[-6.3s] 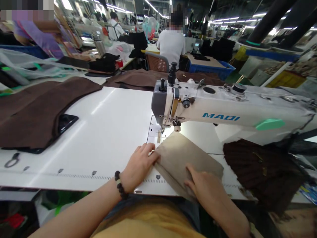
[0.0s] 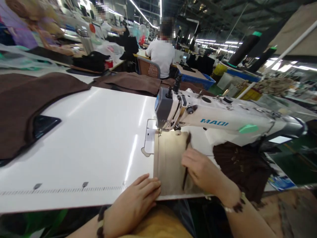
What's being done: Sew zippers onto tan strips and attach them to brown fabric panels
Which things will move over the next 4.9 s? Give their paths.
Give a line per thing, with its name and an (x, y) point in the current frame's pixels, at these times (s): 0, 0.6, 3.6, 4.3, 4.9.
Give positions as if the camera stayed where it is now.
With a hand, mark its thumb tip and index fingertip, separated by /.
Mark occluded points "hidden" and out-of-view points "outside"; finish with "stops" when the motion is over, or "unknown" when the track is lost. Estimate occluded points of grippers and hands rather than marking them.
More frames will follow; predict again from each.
tan fabric piece: (176, 164) (179, 163) (183, 154) stops
dark brown zipper: (186, 162) (161, 160) (163, 159) stops
right hand: (189, 164)/(187, 172) (163, 154)/(159, 145) (161, 158)/(159, 146) stops

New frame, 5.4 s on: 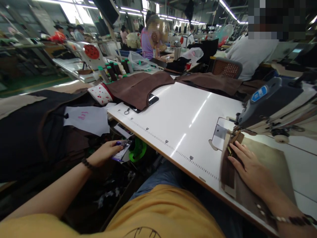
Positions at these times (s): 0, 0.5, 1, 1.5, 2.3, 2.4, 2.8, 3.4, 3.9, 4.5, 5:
tan fabric piece: (258, 173) (258, 172) (258, 171) (253, 173) (252, 172) (253, 172) (252, 172) (261, 190) (259, 188) (262, 191) (261, 189)
dark brown zipper: (231, 161) (231, 160) (231, 159) (230, 158) (229, 158) (229, 158) (228, 158) (230, 176) (229, 176) (229, 178) (232, 176)
small purple tool: (120, 144) (126, 140) hidden hidden hidden hidden hidden hidden hidden hidden hidden
left hand: (127, 147)/(129, 144) (132, 142)/(129, 141) (126, 142)/(130, 138) (164, 169)/(160, 174) (227, 152)/(225, 150) (228, 156)/(225, 151) (223, 160)/(229, 155) (222, 162)/(230, 154) (225, 163)/(233, 155) (227, 162)/(232, 152) (229, 162)/(234, 149)
right hand: (230, 157)/(229, 145) (231, 157)/(230, 145) (231, 158)/(230, 145) (229, 155)/(230, 143) (238, 154)/(231, 142) (238, 154)/(233, 141) (239, 155)/(229, 148) (235, 175)/(231, 157) (235, 170)/(229, 155) (233, 169)/(228, 153) (235, 166)/(230, 151)

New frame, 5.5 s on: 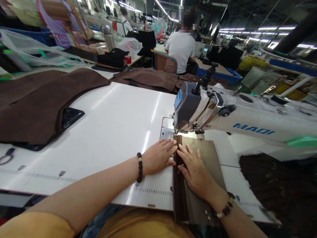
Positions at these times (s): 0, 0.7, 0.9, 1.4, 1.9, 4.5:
tan fabric piece: (199, 177) (198, 174) (200, 174) (198, 177) (198, 176) (195, 149)
dark brown zipper: (180, 177) (180, 173) (181, 172) (178, 174) (178, 174) (176, 153)
brown fabric panel with slit: (40, 102) (40, 102) (40, 102) (40, 102) (40, 102) (31, 104)
left hand: (176, 165)/(179, 147) (174, 181)/(178, 166) (180, 209)/(181, 203) (178, 215)/(173, 216) (178, 215)/(172, 216) (83, 100)/(90, 106)
right hand: (181, 165)/(175, 151) (181, 164)/(176, 151) (181, 163)/(177, 151) (180, 156)/(176, 146) (179, 156)/(176, 144) (178, 156)/(174, 146)

